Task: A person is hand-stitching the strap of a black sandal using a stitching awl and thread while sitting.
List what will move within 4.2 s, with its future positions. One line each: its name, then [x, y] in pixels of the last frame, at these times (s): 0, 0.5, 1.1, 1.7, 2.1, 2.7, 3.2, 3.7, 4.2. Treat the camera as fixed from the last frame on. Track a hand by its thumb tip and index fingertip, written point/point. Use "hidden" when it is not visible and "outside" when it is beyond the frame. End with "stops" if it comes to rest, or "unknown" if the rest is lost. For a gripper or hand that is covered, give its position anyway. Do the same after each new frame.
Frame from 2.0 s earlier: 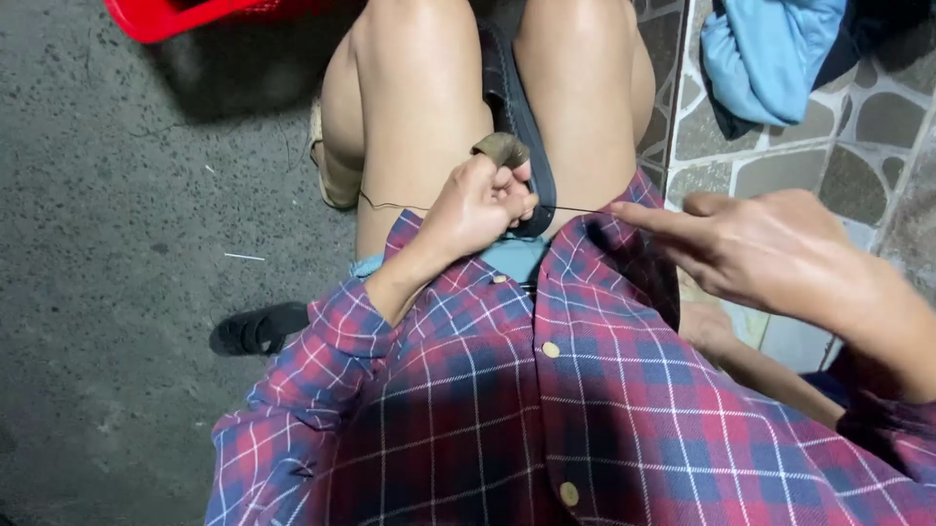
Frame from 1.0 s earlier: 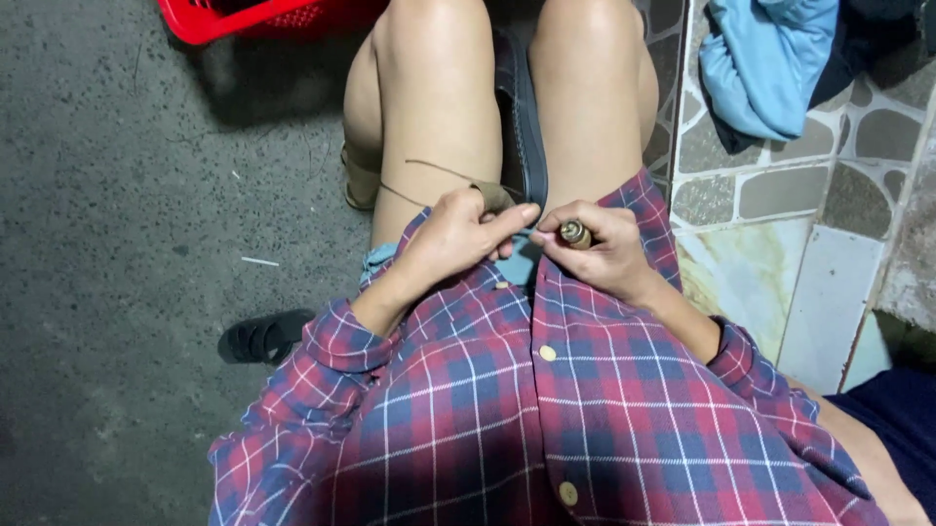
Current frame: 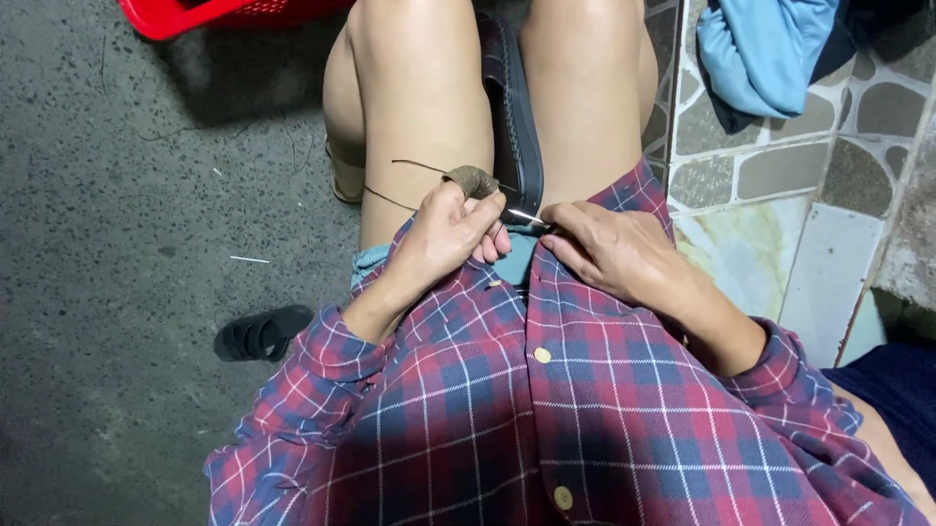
black leather sandal: [515, 117] [515, 117] [515, 117] [515, 117] [515, 117] [515, 117] [511, 107] [513, 102] [510, 93]
wooden-handled stitching awl: [547, 225] [656, 171] [588, 181] [586, 165] [600, 165] [547, 187] [557, 192] [564, 192] [573, 176]
dark stitching thread: [436, 169] [439, 175] [548, 192] [548, 180] [563, 158] [396, 165] stops
left hand: [498, 200]/[508, 210] [496, 198]/[501, 178] [466, 139]/[480, 140] outside/[548, 36] [526, 129]/[526, 181] [450, 143]/[445, 118] [540, 221]/[512, 151] [544, 214]/[512, 182] [541, 203]/[508, 193]
right hand: [552, 241]/[549, 223] [600, 175]/[613, 111] [540, 203]/[537, 189] [542, 184]/[537, 182] [548, 193]/[547, 190] [567, 205]/[542, 180] [574, 204]/[534, 180] [585, 209]/[541, 180] [577, 195]/[548, 183]

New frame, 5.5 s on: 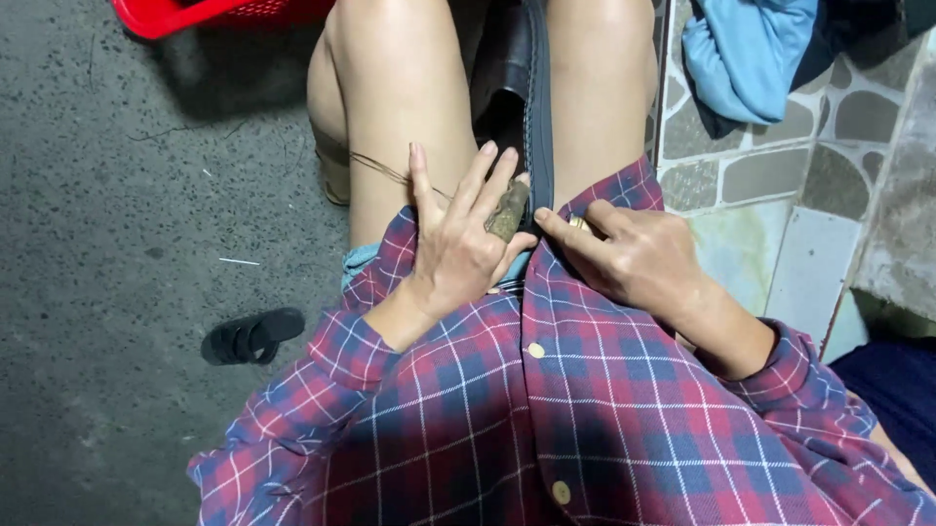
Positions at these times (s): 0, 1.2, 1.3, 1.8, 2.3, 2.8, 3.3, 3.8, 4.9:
black leather sandal: [524, 111] [526, 124] [526, 124] [520, 127] [530, 113] [537, 85] [548, 146] stops
wooden-handled stitching awl: [579, 225] [583, 221] [580, 226] [577, 223] [593, 223] [657, 226] [605, 265] [599, 239] hidden
dark stitching thread: [386, 171] [414, 203] [414, 202] [399, 197] [397, 194] [428, 196] [444, 187] [425, 184] [497, 209]
left hand: [542, 236]/[525, 184] [529, 242]/[534, 232] [528, 235]/[534, 222] [507, 242]/[516, 216] [510, 242]/[517, 204] [541, 215]/[540, 184] [504, 240]/[498, 234] [510, 249]/[512, 230] [490, 230]/[495, 227]
right hand: [573, 236]/[541, 221] [574, 234]/[550, 224] [576, 240]/[549, 231] [569, 240]/[540, 225] [581, 242]/[545, 225] [680, 253]/[623, 212] [563, 280]/[569, 264] [551, 242]/[556, 238] [681, 177]/[661, 154]

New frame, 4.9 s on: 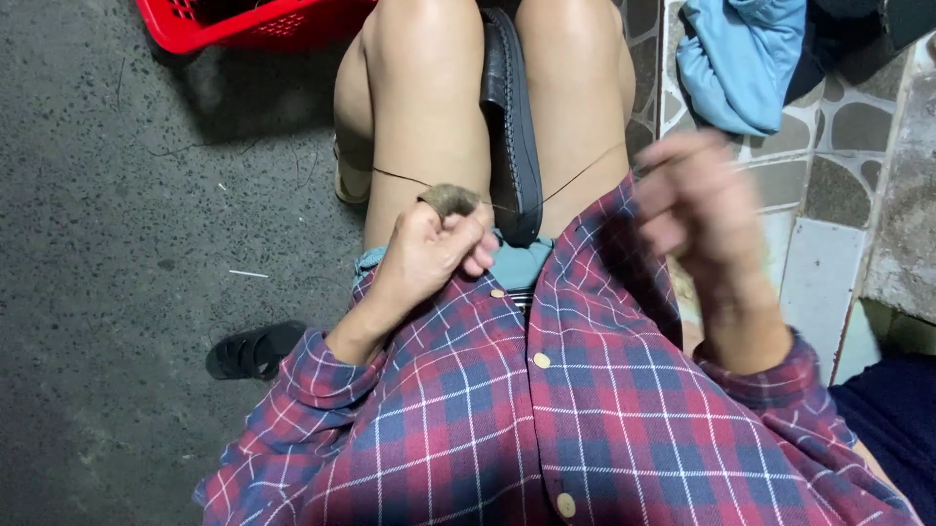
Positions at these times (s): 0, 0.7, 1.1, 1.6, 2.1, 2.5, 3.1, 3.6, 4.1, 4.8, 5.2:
black leather sandal: [512, 124] [512, 124] [512, 124] [512, 124] [512, 124] [512, 124] [512, 124] [532, 106] [522, 100] stops
wooden-handled stitching awl: hidden [595, 229] [616, 209] [618, 196] [627, 200] [610, 179] [565, 213] [568, 215] [600, 203] [574, 199] [575, 223]
dark stitching thread: [494, 205] [550, 222] [428, 165] [450, 138] [578, 213] [484, 179] [398, 182] stops
left hand: [487, 220]/[492, 218] [524, 241]/[517, 242] [560, 82]/[546, 125] [575, 1]/[563, 72] [476, 93]/[489, 146] [463, 166]/[466, 196] [545, 250]/[518, 144] [556, 247]/[522, 169] [551, 242]/[505, 226] [548, 238]/[508, 221] [546, 249]/[529, 162]
right hand: [671, 168]/[651, 148] [575, 252]/[566, 238] [576, 241]/[573, 237] [573, 224]/[573, 224] [587, 227]/[581, 225] [580, 192]/[570, 154] [586, 241]/[554, 202] [595, 235]/[557, 200] [629, 221]/[548, 198] [574, 217]/[537, 199] [571, 238]/[544, 221]

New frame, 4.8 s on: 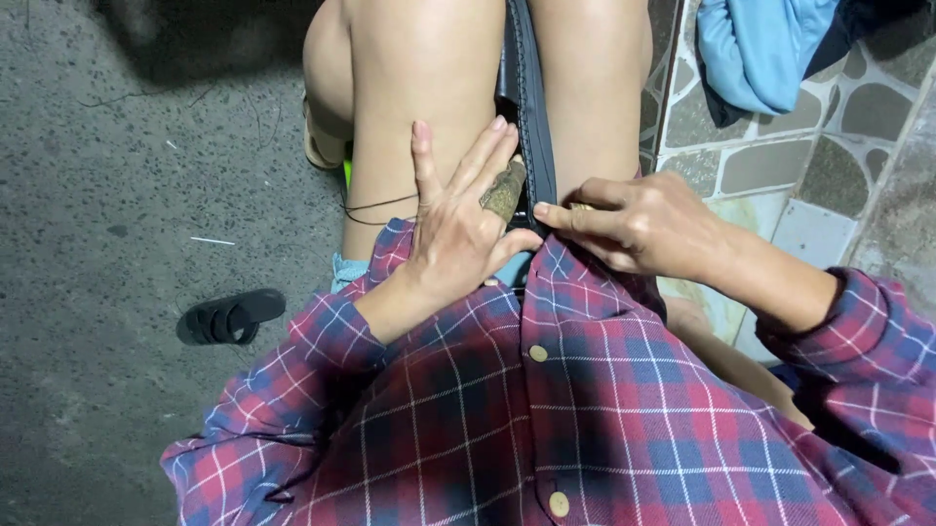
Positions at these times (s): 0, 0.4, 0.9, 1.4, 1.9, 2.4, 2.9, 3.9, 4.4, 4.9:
black leather sandal: [529, 117] [538, 128] [560, 108] [540, 123] [540, 123] [540, 123] [540, 123] [540, 123] [538, 119] [534, 107]
wooden-handled stitching awl: [581, 209] [582, 243] [576, 229] [571, 252] [580, 231] [571, 226] [569, 219] [566, 221] [602, 241] [614, 274]
dark stitching thread: [383, 203] [383, 203] [383, 203] [393, 227] [381, 209] [407, 234] [392, 212] [385, 207] [409, 208] [562, 272]
left hand: [548, 246]/[505, 226] [545, 262]/[536, 179] [529, 236]/[519, 166] [515, 264]/[498, 242] [474, 253]/[451, 257] [509, 277]/[512, 268] [501, 219]/[510, 213] [495, 220]/[488, 204] [511, 232]/[516, 203] [510, 219]/[498, 214]
right hand: [578, 226]/[540, 209] [575, 257]/[548, 242] [568, 241]/[538, 226] [564, 268]/[537, 256] [568, 248]/[540, 228] [565, 238]/[533, 227] [560, 233]/[534, 220] [553, 234]/[529, 222] [582, 260]/[540, 227] [589, 292]/[573, 240]

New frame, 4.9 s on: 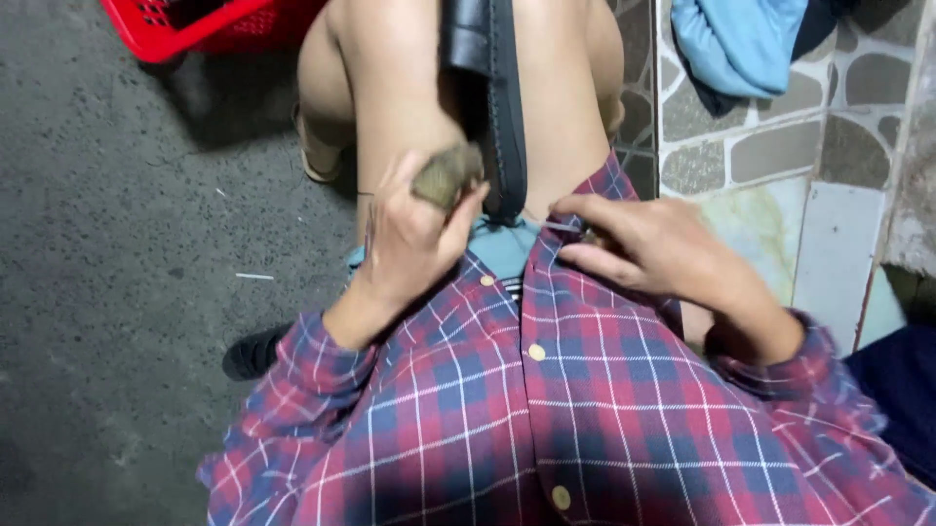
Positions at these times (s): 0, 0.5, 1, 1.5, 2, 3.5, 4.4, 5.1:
wooden-handled stitching awl: [588, 234] [562, 218] [550, 229] [549, 233] [543, 214] [576, 164] [585, 167] [552, 187]
dark stitching thread: [524, 219] [413, 179] [405, 182] [413, 182] [406, 180] [541, 143] [546, 143] [386, 139]
left hand: [479, 186]/[468, 183] [495, 214]/[489, 204] [502, 208]/[497, 221] [519, 210]/[511, 221] [488, 195]/[498, 204] [460, 226]/[476, 231] outside/[486, 44] [205, 109]/[167, 103]
right hand: [567, 254]/[546, 207] [516, 220]/[517, 208] [523, 235]/[522, 225] [523, 237]/[520, 227] [541, 226]/[531, 202] [526, 188]/[530, 188] [534, 188]/[545, 195] [560, 207]/[537, 166]

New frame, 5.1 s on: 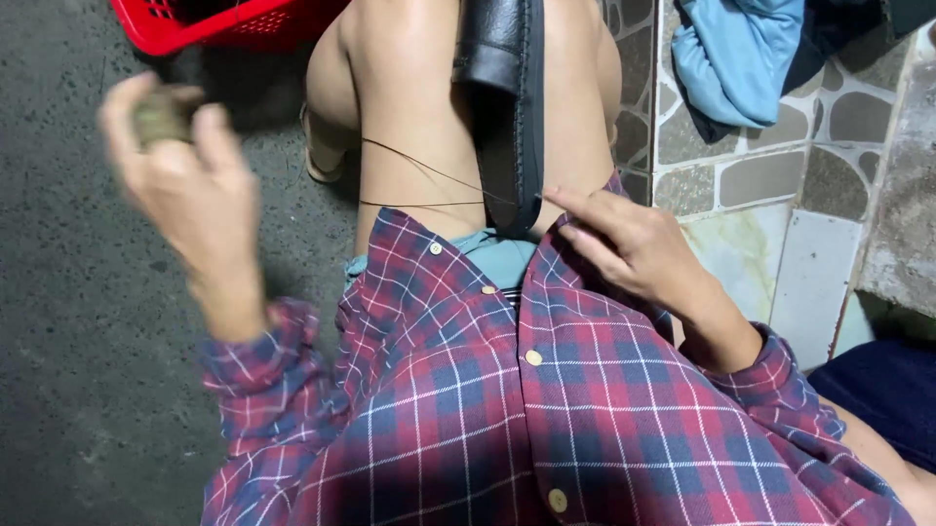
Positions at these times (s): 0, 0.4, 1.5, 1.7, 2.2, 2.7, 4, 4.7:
wooden-handled stitching awl: [563, 212] [550, 211] [584, 196] [579, 188] [562, 192] [558, 207] [652, 214] [599, 234]
dark stitching thread: [436, 172] [436, 172] [436, 172] [436, 172] [436, 172] [453, 196] [557, 202] [550, 213]
left hand: [225, 116]/[189, 109] [539, 247]/[497, 140] [543, 232]/[518, 134] [543, 227]/[514, 132] [536, 229]/[509, 132] [468, 247]/[460, 251] [544, 196]/[537, 175] [503, 193]/[504, 174]
right hand: [570, 232]/[550, 192] [567, 234]/[541, 199] [575, 216]/[543, 192] [566, 212]/[539, 191] [548, 207]/[526, 191] [551, 221]/[522, 210] [653, 241]/[610, 205] [580, 257]/[567, 218]

